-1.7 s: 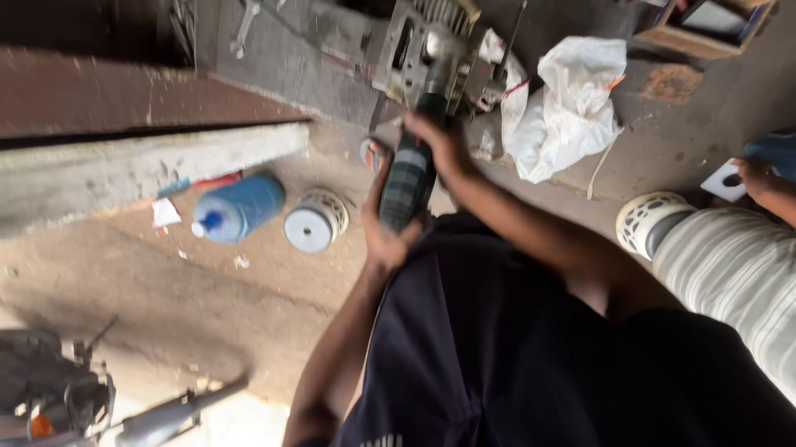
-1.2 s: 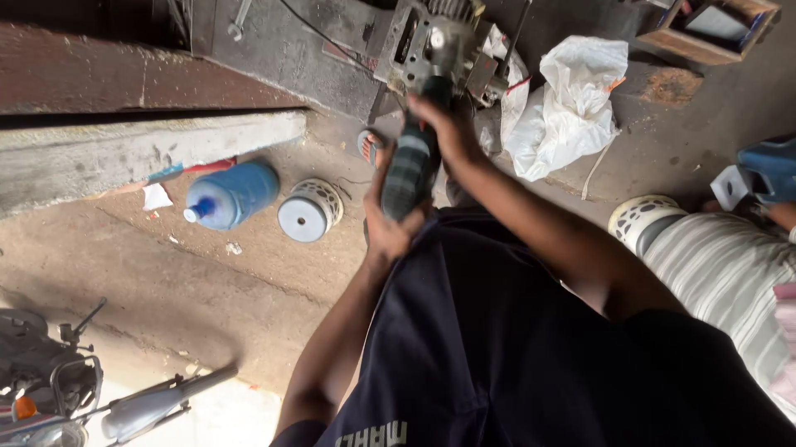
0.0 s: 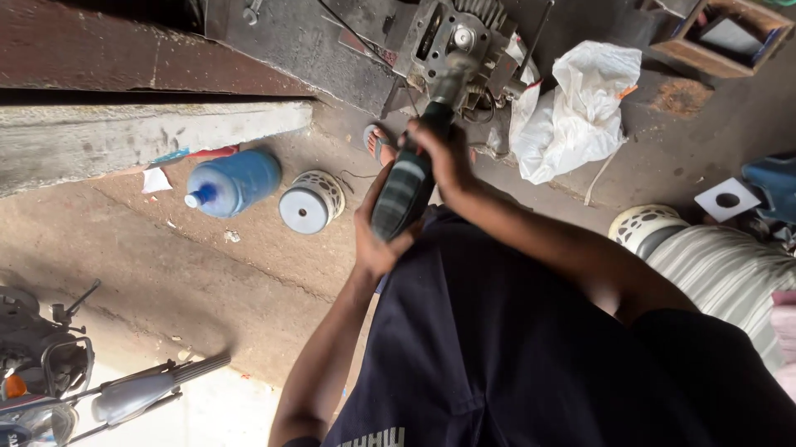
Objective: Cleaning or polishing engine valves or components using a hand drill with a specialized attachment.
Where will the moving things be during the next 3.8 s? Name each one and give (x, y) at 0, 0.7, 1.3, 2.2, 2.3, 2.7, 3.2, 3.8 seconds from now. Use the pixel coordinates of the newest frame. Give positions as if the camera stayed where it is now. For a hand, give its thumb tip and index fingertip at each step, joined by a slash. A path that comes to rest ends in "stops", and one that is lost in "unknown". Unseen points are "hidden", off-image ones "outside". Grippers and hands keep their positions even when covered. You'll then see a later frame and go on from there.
dark green electric drill with wire brush: (415, 164) (412, 158) (415, 161) (424, 148) (412, 169) (409, 159) (401, 141) (397, 157)
left hand: (418, 227)/(391, 163) (417, 219)/(390, 154) (424, 216)/(392, 158) (429, 208)/(398, 142) (419, 225)/(389, 161) (418, 218)/(384, 155) (413, 199)/(377, 139) (407, 210)/(372, 152)
right hand: (416, 126)/(410, 129) (414, 112)/(412, 116) (418, 115)/(415, 115) (432, 101)/(424, 98) (414, 123)/(410, 122) (409, 109)/(405, 113) (396, 93)/(397, 91) (393, 112)/(394, 114)

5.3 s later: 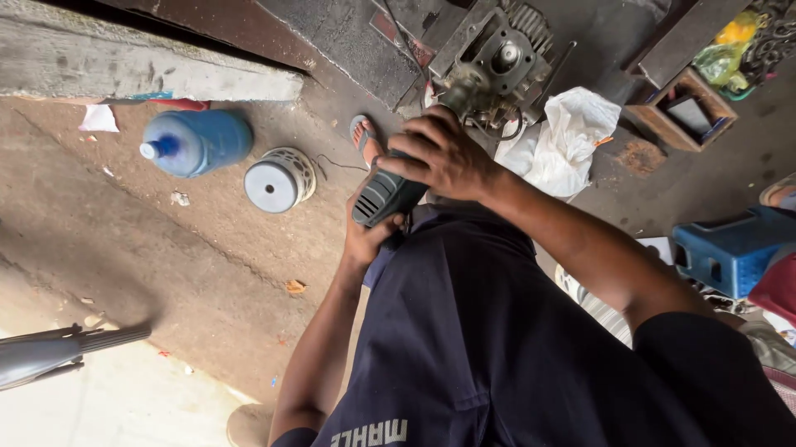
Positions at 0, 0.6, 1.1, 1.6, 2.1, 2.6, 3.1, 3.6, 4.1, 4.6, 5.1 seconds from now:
dark green electric drill with wire brush: (408, 168) (417, 144) (425, 140) (423, 146) (415, 140) (411, 132) (384, 71) outside outside outside outside
left hand: (398, 220)/(391, 169) (403, 200)/(396, 141) (416, 195)/(402, 129) (416, 200)/(400, 142) (402, 190)/(399, 141) (407, 179)/(389, 127) (349, 106)/(358, 78) outside outside outside outside
right hand: (403, 165)/(380, 161) (409, 139)/(393, 128) (416, 138)/(405, 127) (412, 151)/(399, 136) (401, 144)/(392, 127) (398, 130)/(383, 117) (373, 94)/(371, 33) outside outside outside outside

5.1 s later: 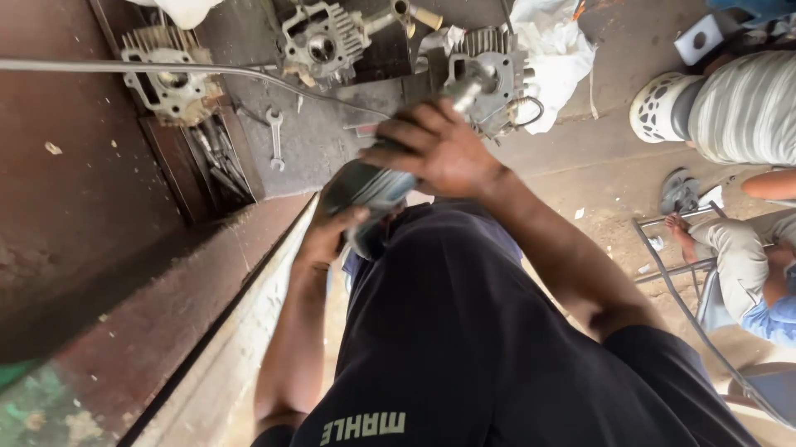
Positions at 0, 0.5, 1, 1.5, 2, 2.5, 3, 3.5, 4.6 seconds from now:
dark green electric drill with wire brush: (388, 176) (397, 205) (431, 212) (425, 212) (423, 207) (425, 205) (433, 199) (448, 180) (408, 124)
left hand: (369, 214)/(376, 162) (418, 265)/(396, 226) (461, 273)/(408, 218) (454, 271)/(403, 221) (450, 268)/(401, 218) (451, 270)/(402, 215) (453, 265)/(408, 207) (444, 227)/(433, 179) (389, 152)/(394, 124)
right hand: (394, 168)/(364, 145) (513, 53)/(523, 26) (488, 65)/(479, 47) (518, 77)/(504, 34) (531, 90)/(534, 79) (530, 78)/(556, 46) (516, 84)/(541, 12) (460, 232)/(421, 162) (396, 126)/(411, 95)

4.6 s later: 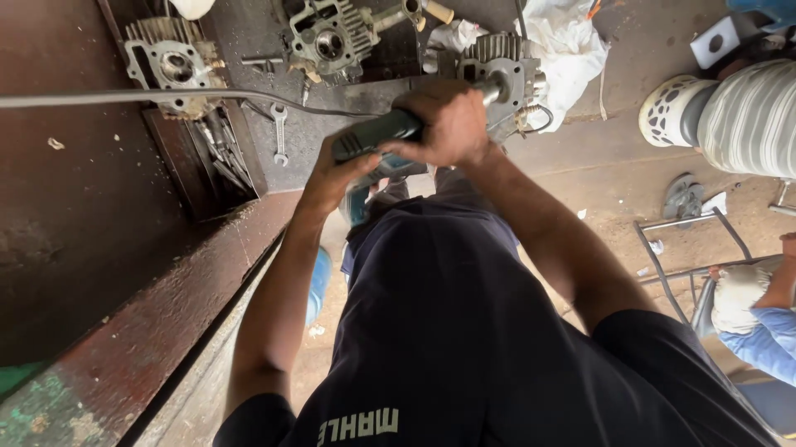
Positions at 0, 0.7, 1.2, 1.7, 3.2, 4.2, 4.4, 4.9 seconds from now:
dark green electric drill with wire brush: (398, 134) (397, 130) (399, 125) (407, 123) (358, 217) (367, 223) (374, 219) (379, 217)
steel engine valve: (516, 83) (516, 83) (516, 83) (516, 83) (516, 83) (516, 83) (522, 84) (579, 154)
left hand: (378, 162)/(385, 132) (377, 160)/(383, 140) (381, 162)/(383, 134) (391, 162)/(393, 125) (352, 281)/(351, 239) (373, 285)/(347, 235) (377, 281)/(354, 224) (383, 278)/(362, 224)
right hand: (385, 137)/(402, 104) (385, 143)/(399, 105) (385, 144)/(396, 100) (391, 136)/(403, 98) (520, 22)/(531, 33) (499, 127)/(520, 94) (493, 123)/(515, 92) (599, 179)/(566, 155)

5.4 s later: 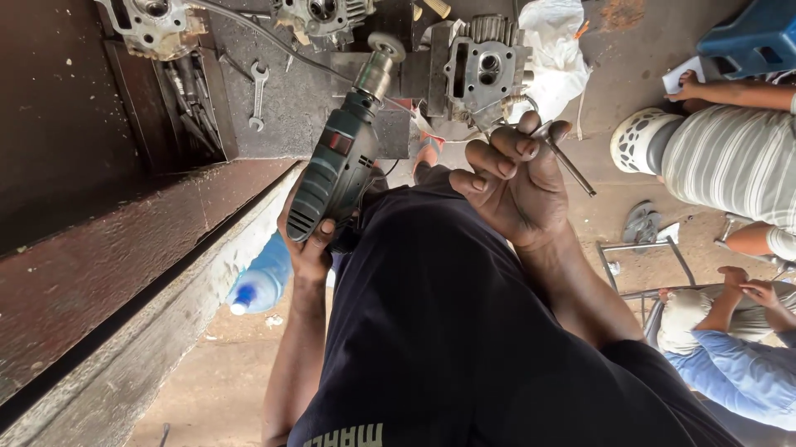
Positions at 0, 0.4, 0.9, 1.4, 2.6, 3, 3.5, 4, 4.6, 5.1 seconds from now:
dark green electric drill with wire brush: (337, 161) (332, 180) (270, 253) (225, 265) (328, 194) (359, 180) (369, 171) (385, 138) (395, 68) (383, 60)
steel engine valve: (562, 158) (519, 170) (321, 128) hidden (335, 14) stops
steel engine valve: (291, 56) (291, 56) (291, 56) hidden (545, 64) (543, 65) (514, 66) hidden hidden hidden
left hand: (330, 226)/(313, 173) (316, 249)/(306, 216) (269, 313)/(257, 257) (234, 320)/(244, 280) (313, 246)/(308, 193) (345, 230)/(336, 183) (355, 226)/(347, 178) (369, 191)/(364, 144) (371, 89)/(381, 72) (368, 89)/(373, 61)
right hand: (551, 140)/(537, 137) (542, 146)/(518, 128) (308, 135)/(303, 126) (237, 104)/(246, 82) (537, 59)/(559, 55) (529, 63)/(549, 58) (502, 68)/(521, 59) (484, 95)/(525, 61) (380, 99)/(421, 61) (370, 72)/(406, 52)

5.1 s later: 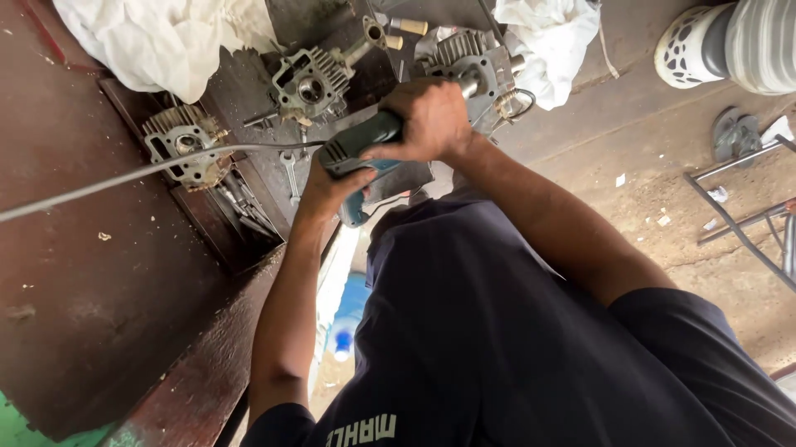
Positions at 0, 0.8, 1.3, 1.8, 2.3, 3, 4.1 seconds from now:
dark green electric drill with wire brush: (376, 139) (380, 135) (392, 142) (406, 155) (403, 156) (378, 111) (374, 115)
left hand: (371, 173)/(368, 143) (376, 175)/(370, 136) (389, 182)/(375, 133) (408, 195)/(381, 144) (401, 193)/(381, 137) (357, 154)/(364, 102) (359, 155)/(363, 102)
right hand: (368, 156)/(395, 117) (366, 163)/(388, 115) (376, 172)/(394, 120) (397, 191)/(397, 134) (397, 185)/(399, 124) (358, 139)/(388, 88) (354, 142)/(377, 89)

